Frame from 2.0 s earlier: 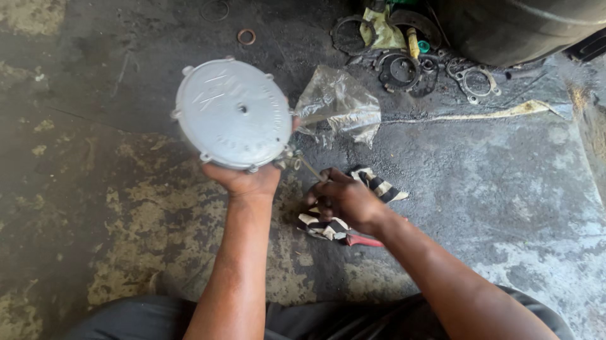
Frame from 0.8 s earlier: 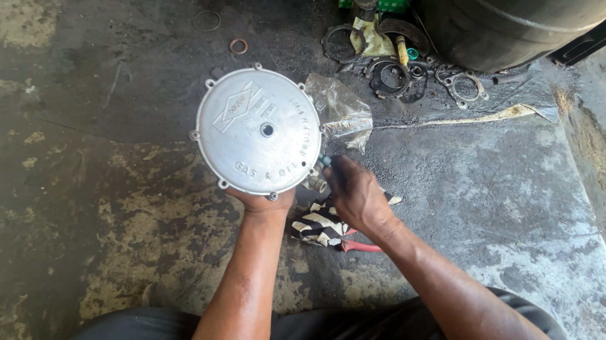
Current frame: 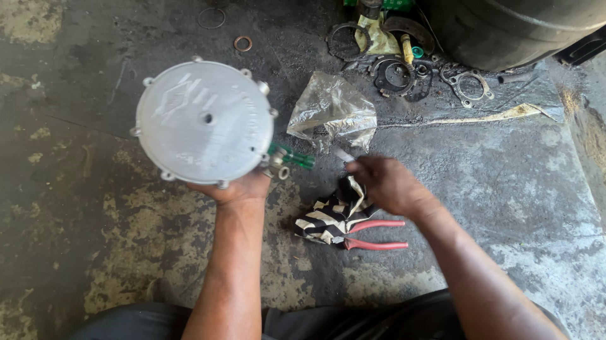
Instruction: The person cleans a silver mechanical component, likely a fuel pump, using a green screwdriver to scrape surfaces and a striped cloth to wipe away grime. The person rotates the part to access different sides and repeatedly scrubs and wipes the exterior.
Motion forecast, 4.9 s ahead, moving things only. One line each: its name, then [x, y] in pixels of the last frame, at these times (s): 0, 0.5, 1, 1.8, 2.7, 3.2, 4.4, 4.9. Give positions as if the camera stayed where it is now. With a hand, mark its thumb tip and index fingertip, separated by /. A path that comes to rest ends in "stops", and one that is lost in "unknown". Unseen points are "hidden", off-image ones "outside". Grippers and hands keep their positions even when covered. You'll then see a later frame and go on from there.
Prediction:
round silver mechanical component: [205, 123] [175, 127] [183, 129] [239, 122] [265, 122] [268, 123] [273, 120] [267, 117]
green-handled screwdriver: [314, 161] [316, 158] [314, 154] [327, 183] [407, 144] [404, 144] [409, 163] [408, 190]
left hand: [165, 153]/[198, 99] [150, 154]/[189, 110] [160, 155]/[200, 111] [191, 140]/[234, 103] [219, 129]/[250, 99] [220, 127]/[253, 99] [218, 127]/[255, 97] [213, 131]/[248, 99]
right hand: [342, 163]/[349, 163] [425, 160]/[397, 163] [397, 157]/[376, 162] [341, 195]/[334, 199] [356, 161]/[363, 153] [345, 162]/[359, 153] [341, 166]/[360, 160] [336, 174]/[358, 172]

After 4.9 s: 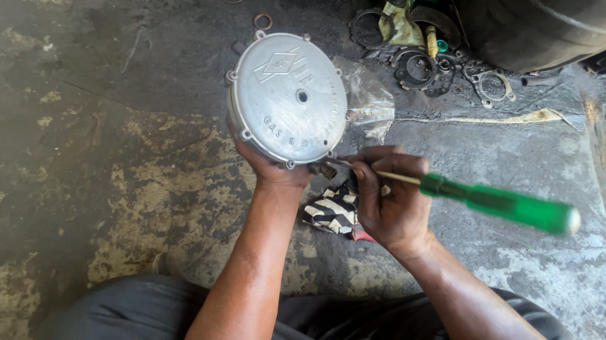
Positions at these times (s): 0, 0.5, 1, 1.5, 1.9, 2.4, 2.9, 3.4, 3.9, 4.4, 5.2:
round silver mechanical component: [288, 99] [286, 101] [288, 100] [288, 98] [286, 100] [279, 99] [275, 94] [285, 97] [245, 91] [262, 95] [298, 110]
green-handled screwdriver: [434, 185] [428, 182] [441, 157] [438, 156] [433, 143] [449, 134] [444, 148] [456, 155] [335, 217] [315, 289] [315, 289]
black and white striped cloth: [334, 208] [334, 208] [334, 208] [334, 208] [334, 208] [334, 208] [334, 208] [334, 208] [334, 208] [334, 208] [338, 188]
left hand: [232, 108]/[269, 78] [231, 101]/[269, 75] [233, 99]/[265, 73] [231, 102]/[264, 73] [232, 102]/[268, 76] [234, 106]/[265, 75] [224, 107]/[287, 82] [234, 110]/[276, 87] [203, 96]/[262, 64] [212, 101]/[254, 69] [241, 103]/[277, 82]
right hand: [359, 163]/[382, 162] [357, 165]/[380, 163] [363, 161]/[380, 157] [364, 160]/[384, 154] [362, 150]/[378, 146] [378, 147]/[395, 137] [367, 166]/[387, 153] [371, 167]/[394, 157] [349, 249]/[347, 251] [404, 175]/[422, 205] [312, 202]/[339, 172]

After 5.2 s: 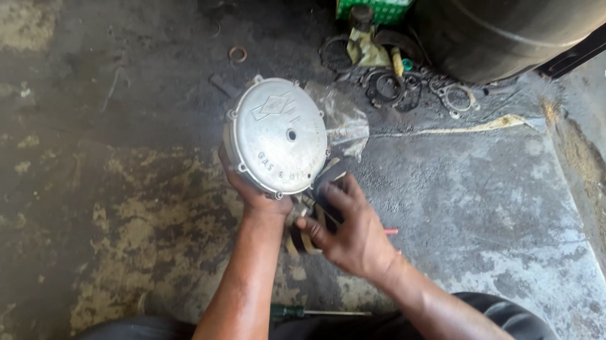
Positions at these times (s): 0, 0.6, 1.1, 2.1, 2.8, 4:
round silver mechanical component: [278, 137] [262, 137] [273, 142] [259, 136] [284, 141] [262, 137]
black and white striped cloth: [317, 212] [331, 207] [326, 213] [324, 209] [312, 218] [363, 221]
left hand: [224, 136]/[257, 112] [216, 146]/[244, 114] [221, 141]/[258, 117] [202, 143]/[249, 95] [238, 146]/[274, 130] [214, 158]/[248, 118]
right hand: [300, 224]/[324, 192] [304, 214]/[328, 196] [303, 218]/[313, 213] [311, 217]/[321, 206] [319, 221]/[309, 215] [383, 157]/[369, 166]

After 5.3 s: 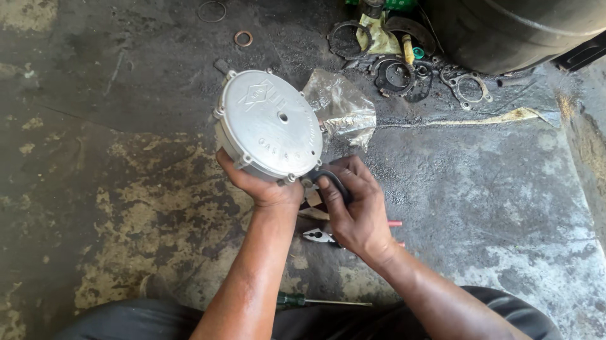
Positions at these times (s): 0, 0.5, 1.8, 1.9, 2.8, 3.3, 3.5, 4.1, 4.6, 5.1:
round silver mechanical component: [270, 126] [270, 129] [300, 113] [286, 116] [306, 132] [321, 146] [318, 143] [279, 113] [288, 119] [305, 118]
black and white striped cloth: [326, 191] [322, 206] [359, 194] [385, 164] [323, 204] [346, 191] [348, 193] [496, 174] [328, 209] [342, 200]
left hand: [215, 148]/[245, 104] [219, 145]/[255, 104] [278, 133]/[271, 101] [261, 130]/[264, 102] [284, 123]/[286, 115] [305, 132]/[305, 122] [304, 131]/[302, 121] [238, 112]/[249, 94] [236, 122]/[261, 96] [295, 147]/[280, 85]
right hand: [323, 181]/[322, 174] [330, 182]/[317, 188] [348, 167]/[360, 169] [379, 155]/[371, 158] [357, 196]/[336, 185] [370, 168]/[367, 164] [359, 179]/[356, 176] [470, 159]/[454, 157] [363, 169]/[337, 158] [338, 199]/[348, 164]

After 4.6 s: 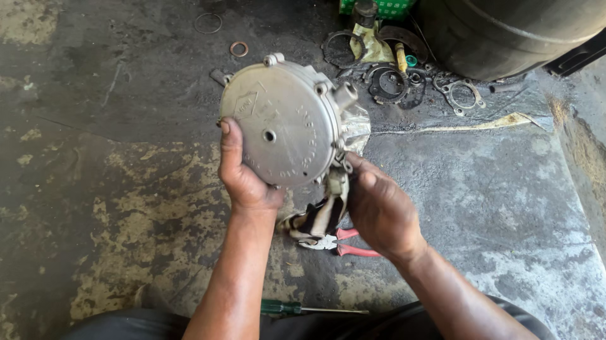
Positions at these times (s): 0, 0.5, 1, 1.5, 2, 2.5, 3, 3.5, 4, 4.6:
round silver mechanical component: [281, 124] [297, 123] [240, 124] [264, 120] [274, 123] [270, 125] [225, 111] [235, 122] [276, 128] [276, 125]
green-handled screwdriver: [305, 309] [305, 309] [305, 309] [305, 309] [305, 309] [305, 309] [305, 309] [401, 159] [460, 162] [449, 166]
black and white striped cloth: [322, 212] [332, 203] [305, 210] [310, 179] [324, 204] [309, 182] [323, 214] stops
left hand: [228, 128]/[254, 101] [285, 153]/[273, 91] [222, 148]/[226, 99] [232, 158]/[267, 111] [245, 149]/[277, 124] [235, 144]/[273, 106] [179, 137]/[223, 83] [200, 140]/[237, 96] [242, 148]/[278, 105] [249, 154]/[282, 113]
right hand: [356, 173]/[330, 162] [332, 203]/[340, 167] [312, 217]/[321, 200] [325, 205]/[317, 174] [309, 231]/[300, 201] [328, 209]/[322, 197] [319, 284]/[320, 273] [410, 180]/[400, 200] [408, 164]/[411, 157] [398, 167]/[404, 164]

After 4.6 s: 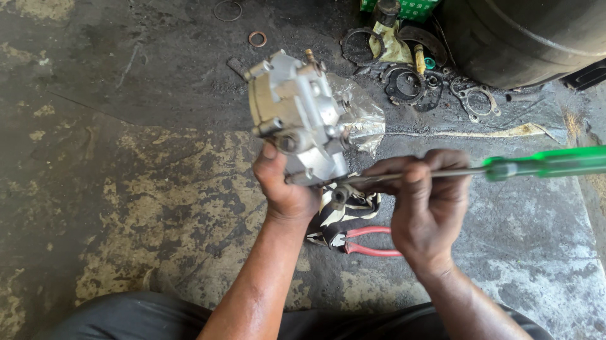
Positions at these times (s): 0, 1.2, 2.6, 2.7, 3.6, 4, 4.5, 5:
green-handled screwdriver: [483, 170] [461, 167] [467, 170] [472, 179] [464, 164] [452, 165] [461, 167] [463, 168]
left hand: [270, 145]/[303, 106] [268, 145]/[294, 108] [280, 152]/[297, 107] [282, 152]/[298, 105] [258, 147]/[290, 116] [259, 146]/[291, 112] [255, 146]/[283, 111] [259, 147]/[283, 110]
right hand: [420, 169]/[424, 166] [427, 162]/[414, 161] [418, 167]/[414, 165] [413, 170]/[414, 170] [426, 161]/[412, 161] [419, 161]/[404, 161] [421, 166]/[410, 164] [425, 167]/[412, 166]

